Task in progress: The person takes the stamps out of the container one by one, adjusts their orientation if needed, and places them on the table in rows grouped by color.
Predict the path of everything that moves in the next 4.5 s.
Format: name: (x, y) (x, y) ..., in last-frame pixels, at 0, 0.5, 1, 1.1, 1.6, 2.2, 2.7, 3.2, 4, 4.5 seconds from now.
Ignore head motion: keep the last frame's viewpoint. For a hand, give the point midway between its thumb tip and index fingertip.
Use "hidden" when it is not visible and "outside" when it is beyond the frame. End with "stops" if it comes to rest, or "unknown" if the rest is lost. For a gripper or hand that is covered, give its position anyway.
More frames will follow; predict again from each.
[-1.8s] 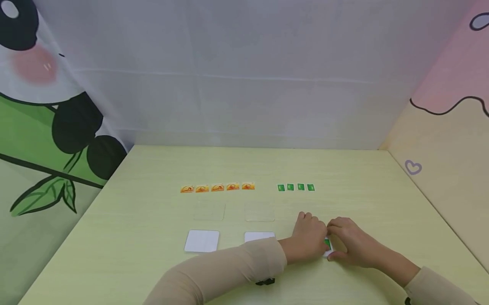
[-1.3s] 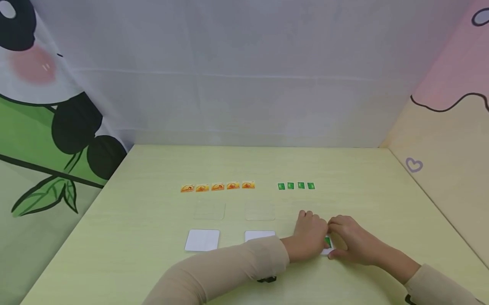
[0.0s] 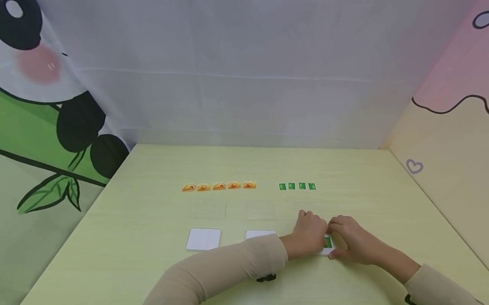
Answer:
green rectangular stamp: (328, 242) (328, 242) (327, 240) (326, 239) (324, 238) (318, 235) (316, 235) (309, 231) (299, 227) (297, 225)
left hand: (318, 239) (319, 241) (318, 239) (318, 238) (313, 235) (308, 233) (305, 228) (297, 226) (286, 218) (284, 217)

